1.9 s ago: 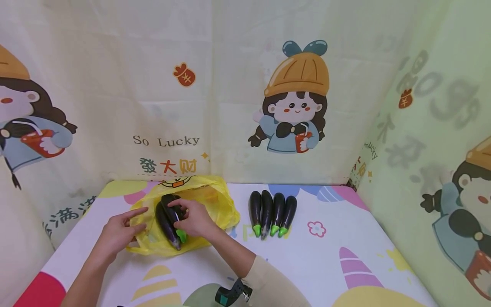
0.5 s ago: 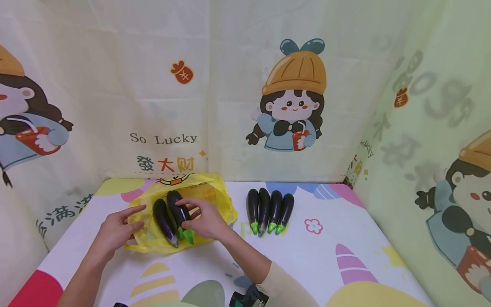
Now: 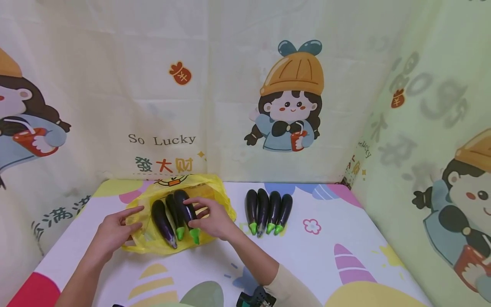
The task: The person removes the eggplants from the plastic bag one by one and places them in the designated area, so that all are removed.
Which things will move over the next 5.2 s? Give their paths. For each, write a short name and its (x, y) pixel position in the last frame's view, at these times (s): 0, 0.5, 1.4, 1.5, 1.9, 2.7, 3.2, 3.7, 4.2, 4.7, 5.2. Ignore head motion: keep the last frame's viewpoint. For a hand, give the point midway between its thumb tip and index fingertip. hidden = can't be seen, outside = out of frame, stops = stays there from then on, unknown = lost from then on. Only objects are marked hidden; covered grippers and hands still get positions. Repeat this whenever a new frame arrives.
dark purple eggplant with green stem: (187, 213) (196, 208) (224, 198) (228, 197) (245, 197) (258, 200) stops
right hand: (182, 216) (193, 211) (222, 199) (227, 198) (244, 198) (255, 200) (255, 201) (255, 202) (255, 200) (258, 195) (259, 192)

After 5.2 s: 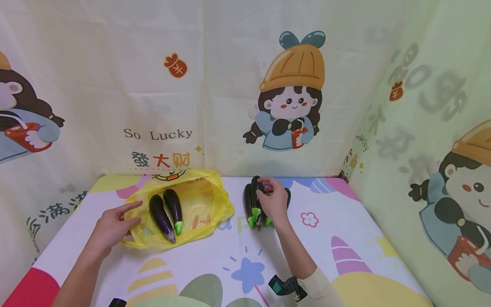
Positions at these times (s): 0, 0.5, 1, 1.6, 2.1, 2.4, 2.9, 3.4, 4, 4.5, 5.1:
dark purple eggplant with green stem: (174, 209) (174, 209) (174, 209) (174, 209) (174, 209) (174, 208) (174, 209) (173, 209) (176, 207) (177, 208) (188, 209)
right hand: (258, 187) (245, 188) (223, 197) (191, 203) (175, 208) (171, 208) (167, 209) (166, 211) (168, 209) (170, 210) (182, 212)

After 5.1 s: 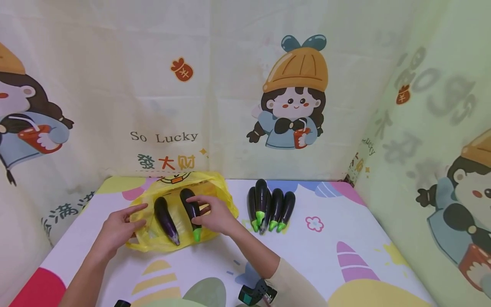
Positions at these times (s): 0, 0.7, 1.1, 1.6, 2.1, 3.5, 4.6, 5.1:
dark purple eggplant with green stem: (192, 211) (206, 211) (216, 208) (228, 204) (246, 199) (277, 201) stops
right hand: (186, 214) (201, 213) (211, 209) (224, 204) (242, 198) (273, 199) stops

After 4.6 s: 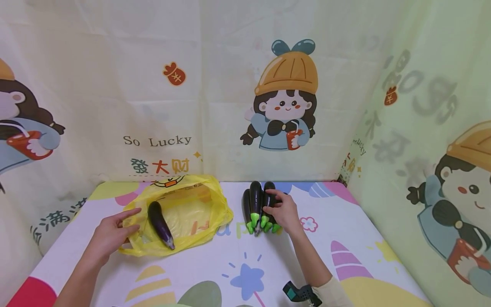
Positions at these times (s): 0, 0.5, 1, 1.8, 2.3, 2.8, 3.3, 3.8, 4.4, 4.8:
dark purple eggplant with green stem: (269, 201) (267, 201) (266, 202) (257, 203) stops
right hand: (265, 201) (265, 201) (265, 199) (249, 200) (214, 209) (194, 217) (176, 222) (163, 224) (155, 224) (150, 227)

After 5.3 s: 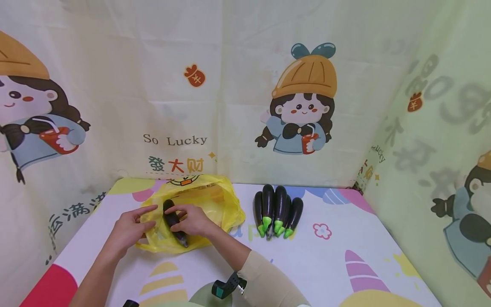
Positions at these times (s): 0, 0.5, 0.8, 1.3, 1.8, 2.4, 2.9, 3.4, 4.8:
dark purple eggplant with grey stem: (173, 223) (179, 219) (183, 219) (193, 221) (207, 218) (227, 217) (242, 213) (267, 207) (295, 205)
right hand: (165, 224) (171, 222) (176, 220) (187, 222) (201, 220) (222, 216) (239, 212) (265, 204) (293, 199)

